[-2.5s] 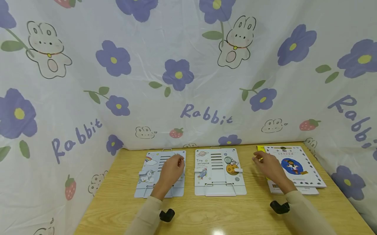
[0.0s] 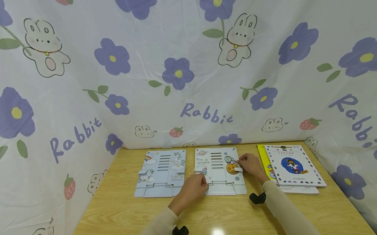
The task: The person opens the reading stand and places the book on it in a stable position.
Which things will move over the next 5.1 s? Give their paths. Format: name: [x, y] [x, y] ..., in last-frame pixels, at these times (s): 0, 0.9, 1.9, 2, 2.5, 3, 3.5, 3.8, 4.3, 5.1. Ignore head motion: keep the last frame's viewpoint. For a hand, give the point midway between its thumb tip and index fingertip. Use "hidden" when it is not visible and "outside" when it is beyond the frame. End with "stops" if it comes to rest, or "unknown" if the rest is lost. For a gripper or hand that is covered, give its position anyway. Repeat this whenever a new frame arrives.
left hand: [201, 183] [200, 185] [201, 187] [201, 187] [201, 189] [201, 190] [193, 169] [191, 161] [192, 158] [193, 157]

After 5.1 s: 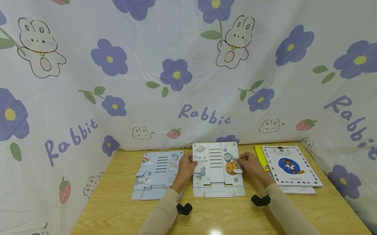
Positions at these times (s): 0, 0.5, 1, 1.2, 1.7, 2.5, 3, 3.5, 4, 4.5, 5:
white space-themed reading stand: [217, 166] [217, 164] [219, 163] [219, 163] [217, 162] [213, 161] [209, 160] [207, 160] [205, 159] stops
left hand: [191, 158] [191, 155] [192, 153] [193, 152] [192, 149] [191, 145] [191, 143] [192, 141] [194, 139] [194, 138] [193, 144]
right hand: [232, 158] [233, 158] [235, 159] [236, 159] [235, 162] [225, 166] [220, 174] [214, 177] [209, 177] [204, 174] [201, 173]

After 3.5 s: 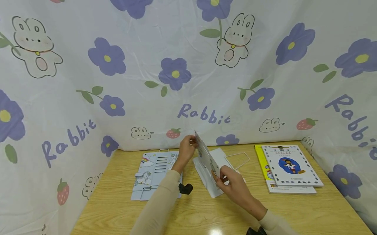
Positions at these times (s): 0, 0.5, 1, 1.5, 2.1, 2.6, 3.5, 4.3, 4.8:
white space-themed reading stand: [206, 160] [205, 159] [204, 159] [203, 158] [201, 157] [199, 156] stops
left hand: [192, 141] [193, 139] [194, 137] [192, 144] [189, 159] [193, 162] [190, 163] stops
right hand: [214, 177] [209, 178] [204, 175] [201, 174] [197, 172] [193, 170] [194, 170] [238, 154] [243, 162]

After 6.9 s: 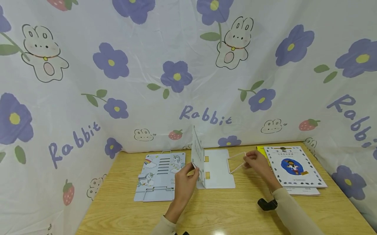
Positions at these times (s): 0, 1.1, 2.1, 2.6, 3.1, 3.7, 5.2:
white space-themed reading stand: [199, 157] [200, 157] [205, 157] [208, 157] [211, 156] [215, 157] [215, 159]
left hand: [193, 164] [195, 164] [200, 163] [204, 163] [211, 165] [215, 166] [202, 150]
right hand: [238, 155] [225, 166] [218, 167] [217, 168] [216, 168] [217, 168] [218, 172]

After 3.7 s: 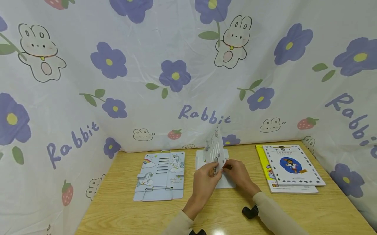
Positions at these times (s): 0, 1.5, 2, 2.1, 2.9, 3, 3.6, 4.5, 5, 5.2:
left hand: [214, 165] [201, 149] [199, 142] [199, 141] [206, 136] [206, 137] [205, 136] [199, 138] [194, 140] [193, 141]
right hand: [216, 167] [217, 171] [210, 174] [210, 174] [209, 173] [210, 172] [214, 173] [225, 168] [232, 163] [234, 159]

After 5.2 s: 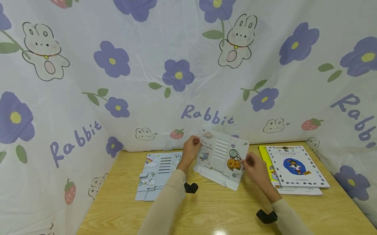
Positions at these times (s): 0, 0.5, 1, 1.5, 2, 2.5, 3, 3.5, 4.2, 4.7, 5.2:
white space-themed reading stand: [220, 157] [221, 154] [221, 150] stops
right hand: [237, 160] [237, 150] [237, 144] [236, 143] [238, 144] [255, 146] [287, 151] [306, 158] [301, 167] unknown

